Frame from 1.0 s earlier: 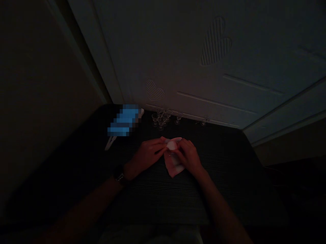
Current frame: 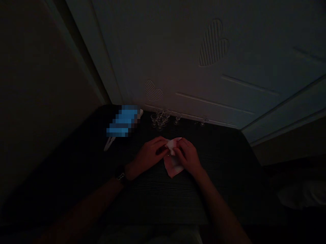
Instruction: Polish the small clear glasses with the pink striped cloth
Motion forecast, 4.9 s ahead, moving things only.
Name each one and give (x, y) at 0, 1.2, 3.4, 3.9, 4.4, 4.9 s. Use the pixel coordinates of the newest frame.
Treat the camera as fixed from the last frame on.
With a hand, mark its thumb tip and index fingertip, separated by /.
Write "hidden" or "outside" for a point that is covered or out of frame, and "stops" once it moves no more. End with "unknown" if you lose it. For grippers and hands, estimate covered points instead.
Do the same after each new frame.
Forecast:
left hand: (166, 150)/(171, 145) (168, 147)/(168, 135) (171, 150)/(173, 141) (171, 150)/(173, 141) (169, 147)/(170, 138) (168, 146)/(169, 138)

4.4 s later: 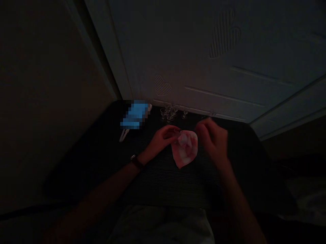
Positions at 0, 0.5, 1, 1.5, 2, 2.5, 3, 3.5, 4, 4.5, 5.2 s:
right hand: (196, 131)/(192, 136) (184, 137)/(184, 140) (190, 135)/(189, 143) (179, 143)/(180, 140) (188, 136)/(186, 134) (188, 138)/(183, 134) (188, 138)/(183, 133) (185, 138)/(182, 131) (185, 138)/(182, 135) (188, 137)/(185, 136) (184, 138)/(183, 135)

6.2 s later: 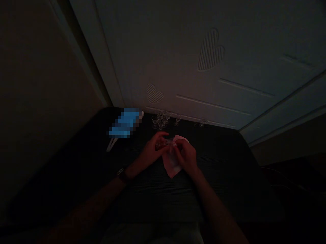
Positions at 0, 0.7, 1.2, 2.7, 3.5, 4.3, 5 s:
small clear glass: (168, 143) (168, 145) (172, 137) (168, 141) (170, 139) stops
left hand: (169, 147)/(168, 135) (163, 140)/(163, 147) (165, 144)/(167, 133) (166, 147)/(168, 134) (165, 141)/(164, 133) (166, 145)/(169, 136) (168, 145)/(168, 135)
right hand: (175, 148)/(174, 145) (175, 149)/(174, 147) (181, 139)/(180, 139) (177, 142)/(176, 141) stops

